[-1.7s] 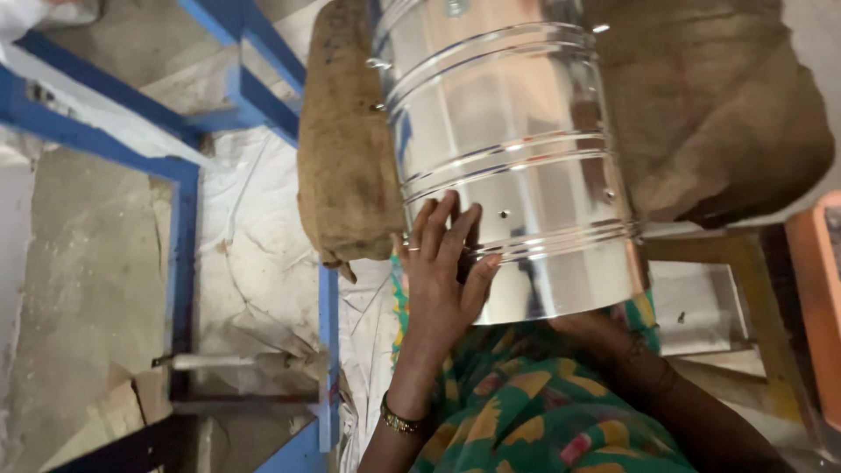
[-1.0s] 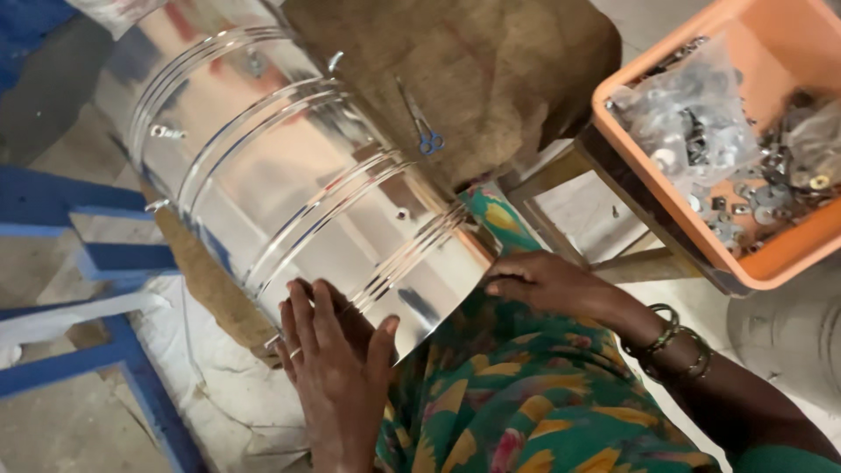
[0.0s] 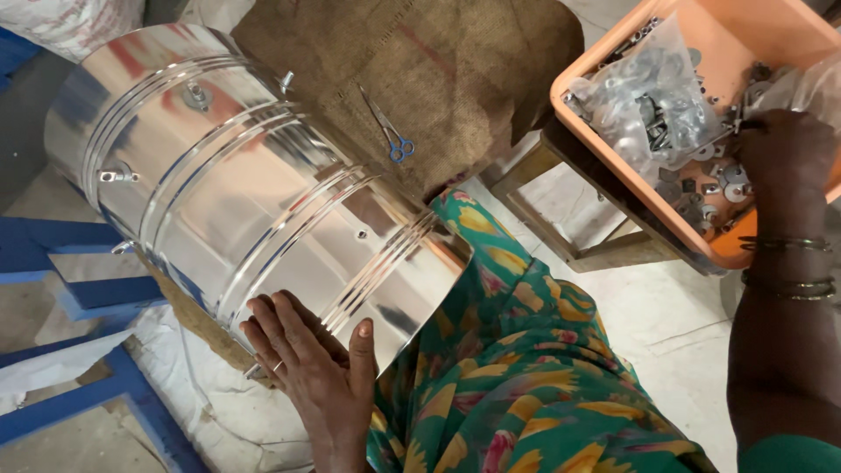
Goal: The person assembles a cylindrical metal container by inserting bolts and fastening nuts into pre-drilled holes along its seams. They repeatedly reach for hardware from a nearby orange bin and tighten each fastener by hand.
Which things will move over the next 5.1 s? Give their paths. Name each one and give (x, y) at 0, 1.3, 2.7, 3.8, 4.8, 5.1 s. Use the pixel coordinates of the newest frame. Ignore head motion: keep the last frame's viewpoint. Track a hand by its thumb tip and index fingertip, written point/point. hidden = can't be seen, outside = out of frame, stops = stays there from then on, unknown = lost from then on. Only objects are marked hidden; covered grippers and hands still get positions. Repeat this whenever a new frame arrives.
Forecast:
shiny ribbed steel cylinder: (256, 200) (250, 222) (250, 218) (250, 198) (250, 217) (244, 235)
steel lug bolt: hidden (442, 242) (321, 329) (309, 324) (323, 320) (325, 334)
round metal washer: hidden hidden hidden hidden (523, 193) (389, 278)
left hand: (366, 324)/(276, 302) (368, 344)/(320, 316) (318, 339)/(308, 328) (310, 335)/(293, 326) (321, 335)/(306, 325) (333, 341)/(310, 333)
right hand: (741, 135)/(743, 133) (460, 251)/(452, 225) (701, 84)/(702, 75) (716, 120)/(723, 121) (543, 195)/(533, 177) (402, 274)/(385, 257)

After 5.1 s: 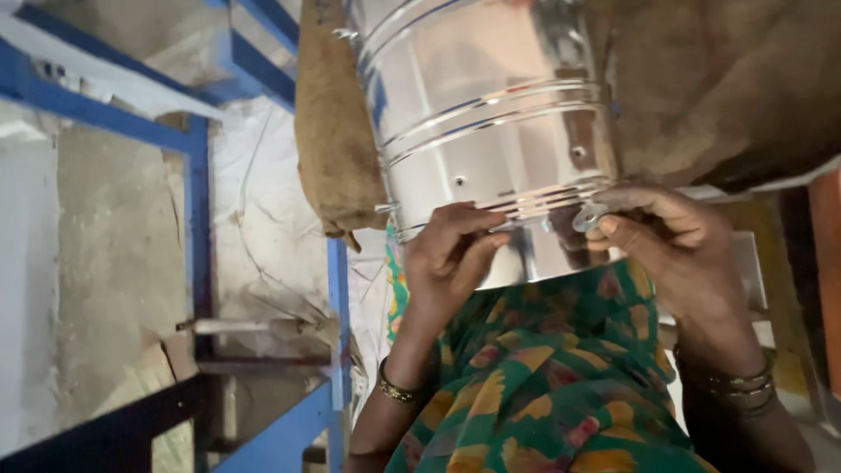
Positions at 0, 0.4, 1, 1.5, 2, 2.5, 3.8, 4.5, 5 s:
shiny ribbed steel cylinder: (486, 85) (464, 105) (464, 105) (466, 106) (465, 108) (476, 107) (481, 86) (493, 80) (465, 83)
steel lug bolt: (506, 226) (509, 233) (506, 238) (418, 205) (439, 196) (451, 189) (445, 188) (437, 191) (428, 192)
round metal washer: (590, 218) (542, 232) (524, 236) (433, 200) (447, 195) (459, 189) (454, 188) hidden hidden
left hand: (506, 237)/(495, 216) (500, 246)/(493, 223) (505, 250)/(499, 225) (426, 213)/(416, 196) (435, 193)/(425, 196) (440, 188)/(437, 185) (452, 194)/(444, 183) (457, 191)/(445, 178) (442, 195)/(429, 185)
right hand: (609, 223)/(601, 197) (555, 219)/(550, 207) (538, 236)/(526, 216) (541, 228)/(533, 209) (541, 233)/(531, 218) (540, 236)/(530, 221) outside outside (665, 283)/(647, 264)

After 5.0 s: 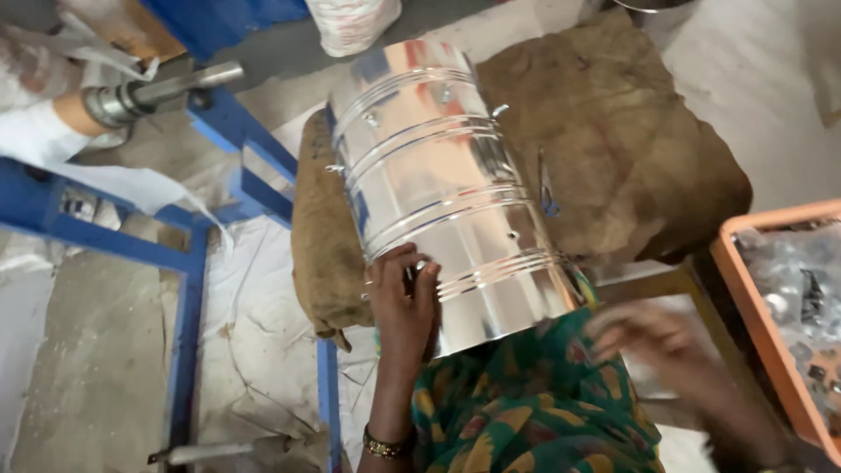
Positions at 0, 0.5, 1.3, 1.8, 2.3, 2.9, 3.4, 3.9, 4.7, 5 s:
steel lug bolt: (420, 265) (428, 270) (428, 272) (432, 273) (440, 278) stops
left hand: (431, 267)/(421, 260) (438, 269)/(425, 263) (434, 275)/(423, 269) (437, 278)/(430, 269) (446, 280)/(435, 273) stops
right hand: (615, 334)/(599, 320) (492, 305)/(484, 299) (525, 282)/(499, 280) (521, 286)/(492, 283) (507, 316)/(503, 289) (509, 320)/(506, 292) (509, 320)/(505, 293) (521, 311)/(512, 292) (548, 288)/(522, 286) (534, 301)/(515, 292)

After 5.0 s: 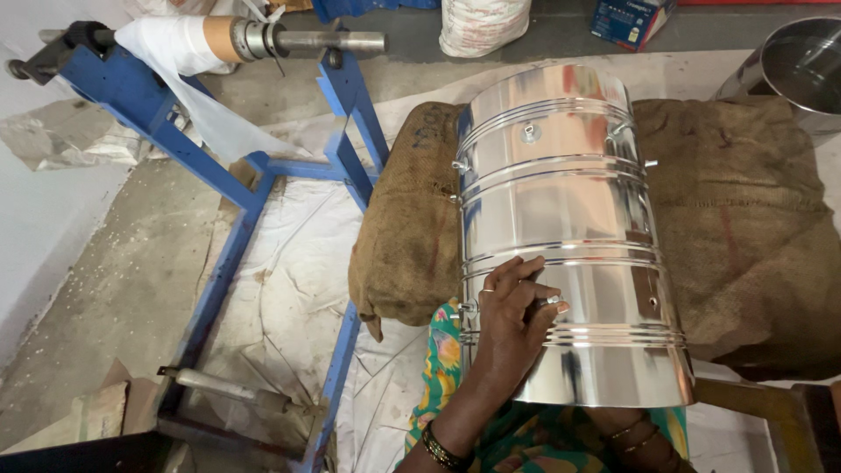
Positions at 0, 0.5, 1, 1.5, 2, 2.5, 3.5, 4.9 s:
steel lug bolt: (553, 301) (549, 298) (535, 288) (505, 284) (513, 284) (528, 287) (521, 289) (483, 301)
round metal washer: hidden hidden (535, 290) (533, 289) (531, 288) (529, 288) hidden (490, 301)
left hand: (558, 306)/(552, 296) (554, 301)/(548, 291) (550, 294)/(538, 278) (529, 287)/(524, 275) (537, 289)/(531, 274) (536, 292)/(526, 277) (530, 295)/(524, 283) (508, 361)/(516, 336)
right hand: (598, 350)/(577, 334) (577, 345)/(576, 319) (591, 350)/(586, 322) (623, 379)/(610, 383) (590, 356)/(572, 362) (596, 332)/(568, 327) (595, 335)/(566, 321) (649, 367)/(666, 330)

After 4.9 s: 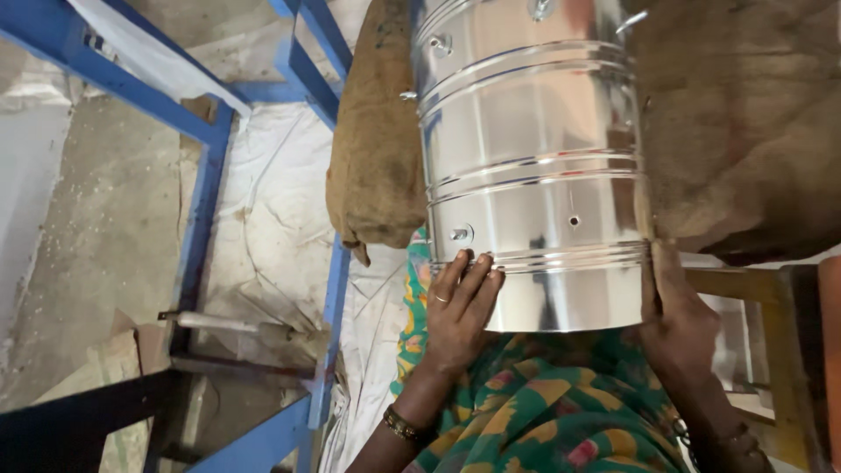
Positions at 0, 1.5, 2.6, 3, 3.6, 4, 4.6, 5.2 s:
shiny ribbed steel cylinder: (532, 145) (613, 118) stops
left hand: (491, 295)/(496, 269) (573, 271)/(564, 233) (566, 265)/(560, 234) stops
right hand: (642, 281)/(661, 238) outside outside outside outside outside outside outside

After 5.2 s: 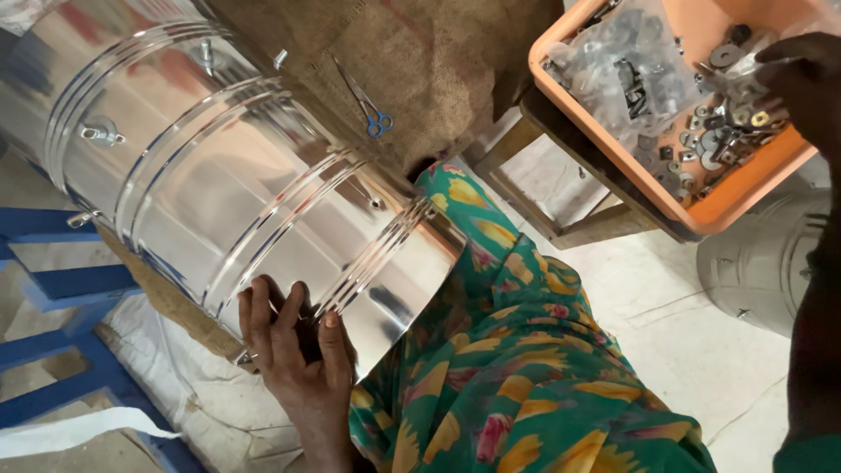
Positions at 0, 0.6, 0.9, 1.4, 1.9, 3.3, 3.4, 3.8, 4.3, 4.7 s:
shiny ribbed steel cylinder: (230, 177) (228, 181) (226, 176) (226, 173) (236, 167) (253, 168) (253, 167) (246, 173) (233, 179) (224, 213)
steel lug bolt: hidden hidden hidden hidden hidden hidden hidden hidden (638, 74) (477, 188)
round metal washer: hidden hidden (721, 159) (727, 87) hidden hidden hidden hidden hidden hidden
small crumpled clear plastic bag: (760, 72) (776, 65) (776, 65) (776, 65) (776, 65) (776, 65) (776, 65) (776, 65) (776, 65) hidden
left hand: (328, 311)/(300, 290) (330, 310)/(302, 289) (331, 312)/(304, 288) (330, 310)/(304, 288) (327, 308)/(298, 288) (324, 309)/(295, 290) (323, 309)/(295, 290) (319, 313)/(292, 293) (321, 313)/(295, 295) (341, 322)/(305, 297)
right hand: (760, 79)/(762, 81) (707, 139)/(729, 139) (718, 127)/(723, 117) (730, 93)/(725, 75) (765, 99)/(763, 90) (646, 147)/(633, 139) (639, 142)/(628, 132) (637, 88)/(631, 83) (645, 76)/(648, 71) (492, 181)/(476, 182)

